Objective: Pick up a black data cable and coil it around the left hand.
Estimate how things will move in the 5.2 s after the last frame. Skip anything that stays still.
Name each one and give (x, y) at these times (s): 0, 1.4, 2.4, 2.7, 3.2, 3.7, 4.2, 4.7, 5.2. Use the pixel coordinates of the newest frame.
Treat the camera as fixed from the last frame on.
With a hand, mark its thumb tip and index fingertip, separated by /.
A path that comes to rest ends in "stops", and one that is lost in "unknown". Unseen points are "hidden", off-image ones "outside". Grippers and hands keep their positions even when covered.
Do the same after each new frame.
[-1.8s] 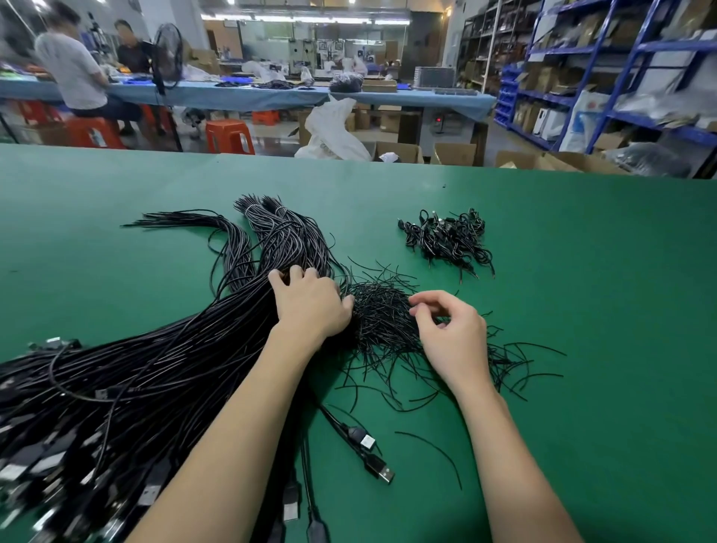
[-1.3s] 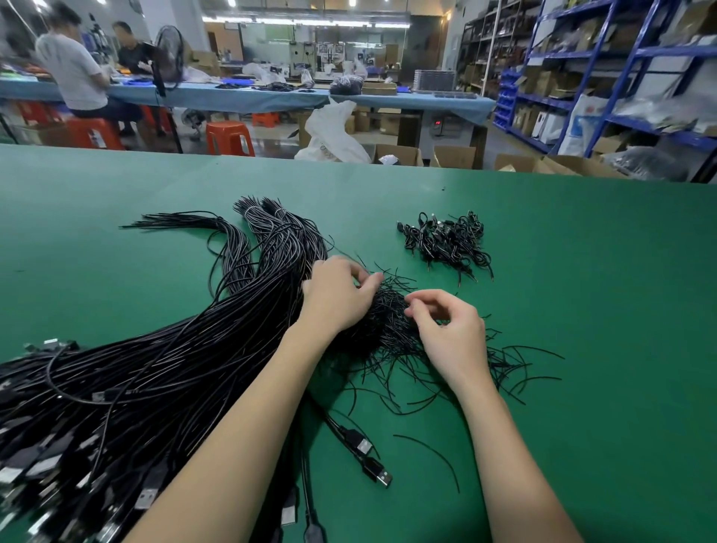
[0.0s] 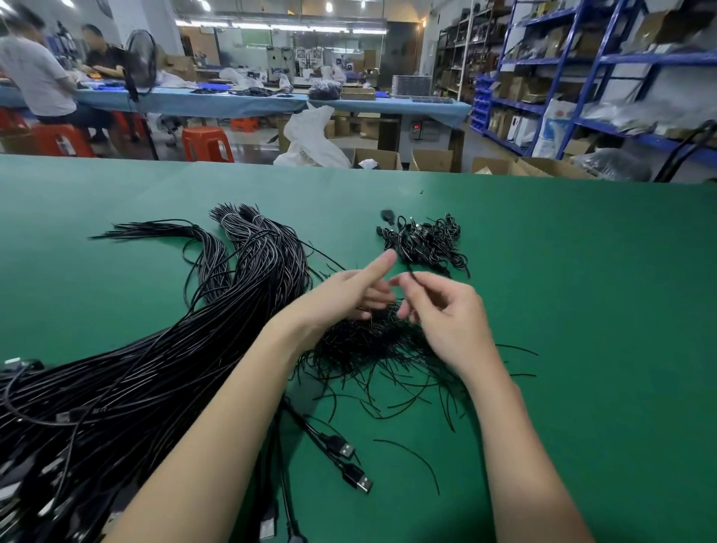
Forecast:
black USB data cable: (408, 269) (336, 266) (356, 298) (342, 271) (370, 322) (361, 288) (363, 293) (358, 304) (380, 315)
left hand: (396, 252)/(396, 287) (371, 252)/(390, 274) (371, 251)/(410, 269) (332, 227)/(381, 231) (397, 278)/(425, 335) (363, 245)/(400, 264) (378, 263)/(404, 260) (391, 278)/(406, 300) (417, 323)/(414, 347)
right hand: (403, 275)/(390, 281) (368, 266)/(362, 278) (368, 252)/(368, 270) (356, 287)/(346, 312) (389, 306)/(398, 323) (379, 285)/(374, 285) (373, 319)/(371, 318) (389, 315)/(380, 298) (374, 275)/(382, 304)

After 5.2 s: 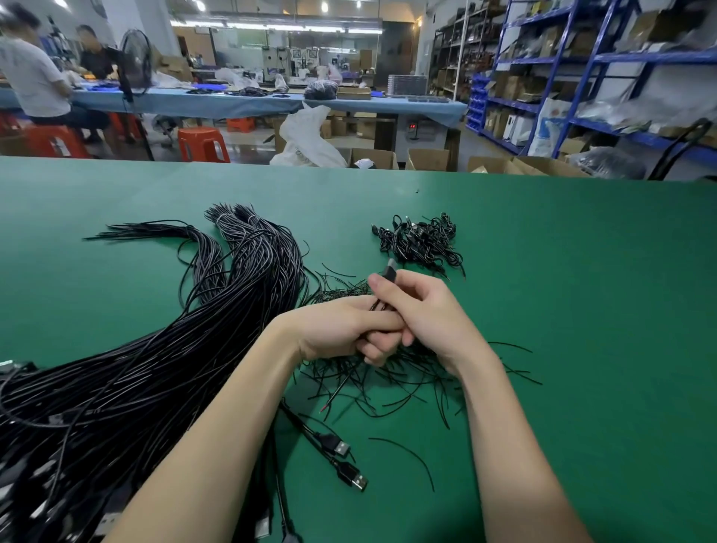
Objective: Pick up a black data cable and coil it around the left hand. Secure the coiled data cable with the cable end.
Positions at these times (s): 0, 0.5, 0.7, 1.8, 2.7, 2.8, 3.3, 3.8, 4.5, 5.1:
black USB data cable: (374, 313) (378, 314) (384, 309) (402, 299) (396, 289) (396, 290) (392, 310) (371, 282) (374, 292) (398, 289)
thin black twist tie: hidden hidden hidden hidden hidden hidden hidden hidden (423, 280) (396, 298)
left hand: (411, 321)/(408, 345) (411, 315)/(406, 340) (414, 310)/(408, 334) (398, 274)/(412, 289) (395, 297)/(388, 288) (393, 300)/(390, 289) (392, 305)/(404, 318) (367, 288)/(375, 297) (364, 288)/(373, 301) (391, 290)/(389, 305)
right hand: (368, 274)/(376, 303) (376, 270)/(386, 302) (385, 267)/(397, 305) (408, 279)/(413, 278) (382, 276)/(384, 303) (381, 281)/(381, 304) (394, 285)/(391, 294) (392, 337)/(397, 332) (422, 287)/(421, 286) (396, 305)/(396, 304)

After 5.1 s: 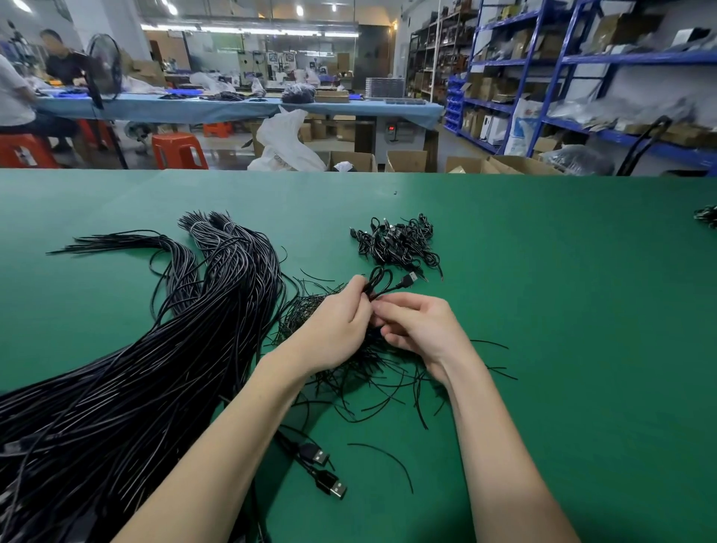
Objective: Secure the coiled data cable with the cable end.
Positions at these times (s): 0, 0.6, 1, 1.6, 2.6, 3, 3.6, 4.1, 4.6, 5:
black USB data cable: (373, 291) (368, 292) (373, 297) (374, 341) (365, 282) (363, 290) (367, 301) (367, 288) (379, 294) (360, 284)
thin black twist tie: (372, 300) (361, 298) (377, 309) (366, 333) (372, 280) (377, 286) (374, 288) (372, 290) (381, 303) (368, 285)
left hand: (366, 293)/(365, 308) (358, 284)/(367, 301) (371, 289)/(356, 299) (363, 341)/(352, 343) (371, 290)/(364, 283) (378, 290)/(376, 289) (373, 293)/(382, 297) (369, 295)/(373, 293) (376, 305)/(381, 290) (357, 282)/(360, 281)
right hand: (371, 308)/(372, 306) (370, 307)/(374, 304) (383, 315)/(382, 306) (367, 335)/(402, 312) (376, 286)/(376, 277) (376, 287)/(381, 285) (378, 290)/(375, 289) (372, 290)/(376, 284) (380, 307)/(376, 303) (376, 290)/(375, 277)

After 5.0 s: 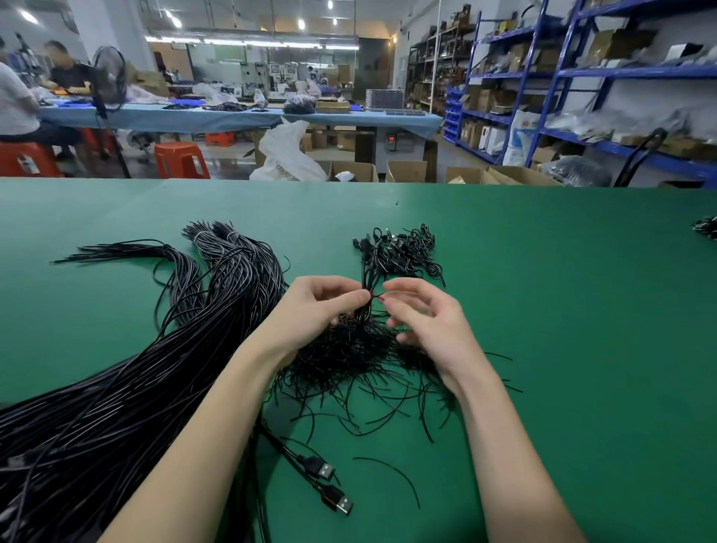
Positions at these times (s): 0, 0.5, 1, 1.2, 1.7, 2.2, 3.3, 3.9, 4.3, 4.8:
black USB data cable: (367, 296) (373, 300) (381, 289) (364, 294) (384, 292) (366, 300) (368, 300) (359, 293) (379, 294) (363, 297)
left hand: (365, 294)/(367, 293) (374, 304)/(379, 308) (380, 299)/(378, 295) (372, 296)/(371, 299) (380, 303)/(383, 286) (371, 304)/(370, 299) (370, 307)/(369, 306) (362, 295)/(367, 296) (379, 305)/(376, 298) (369, 299)/(370, 301)
right hand: (383, 302)/(383, 288) (376, 303)/(379, 306) (382, 305)/(376, 309) (384, 300)/(385, 291) (383, 309)/(381, 306) (365, 303)/(374, 305) (373, 311)/(371, 318) (364, 301)/(366, 295) (378, 307)/(376, 306) (375, 299)/(373, 297)

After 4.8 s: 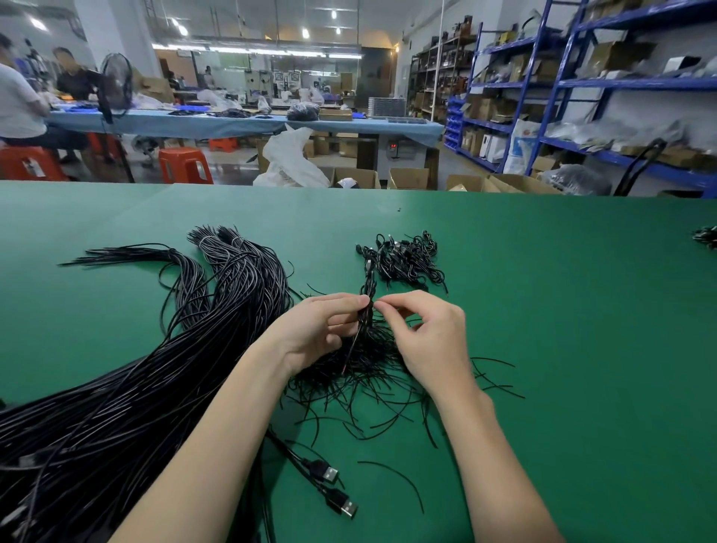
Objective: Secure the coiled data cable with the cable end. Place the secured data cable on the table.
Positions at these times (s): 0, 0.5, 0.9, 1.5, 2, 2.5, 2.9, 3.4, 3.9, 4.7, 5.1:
black USB data cable: (366, 302) (358, 308) (362, 305) (366, 302) (360, 299) (359, 300) (363, 304) (370, 258) (371, 261) (367, 257) hidden
left hand: (373, 304)/(374, 306) (362, 306)/(365, 310) (369, 310)/(368, 309) (372, 306)/(367, 306) (361, 298)/(360, 299) (360, 292)/(352, 289) (362, 292)/(360, 289) (351, 307)/(354, 303) (356, 321)/(358, 313) (358, 323)/(360, 317) (332, 294)/(326, 298)
right hand: (379, 304)/(376, 303) (361, 316)/(361, 313) (371, 304)/(370, 309) (376, 304)/(376, 305) (356, 316)/(363, 302) (365, 321)/(369, 310) (371, 322)/(373, 316) (369, 270)/(373, 266) (374, 272)/(368, 260) (353, 272)/(358, 265) (364, 314)/(354, 310)

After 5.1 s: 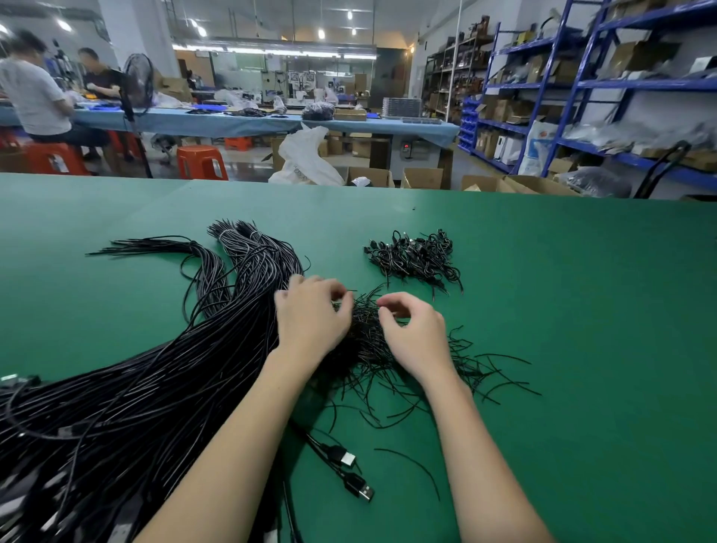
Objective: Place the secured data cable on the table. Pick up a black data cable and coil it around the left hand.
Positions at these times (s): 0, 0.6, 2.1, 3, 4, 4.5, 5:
black USB data cable: hidden hidden (399, 312) (347, 301) (352, 261) (341, 308) (347, 316)
left hand: (351, 288)/(345, 292) (308, 310)/(299, 308) (402, 300)/(391, 313) (343, 233)/(410, 254) (356, 273)/(371, 264) (362, 260)/(391, 262) (383, 268)/(424, 301)
right hand: (382, 308)/(373, 304) (372, 321)/(360, 321) (402, 315)/(396, 316) (361, 328)/(351, 343) (355, 248)/(358, 258) (356, 311)/(356, 318) (376, 306)/(393, 326)

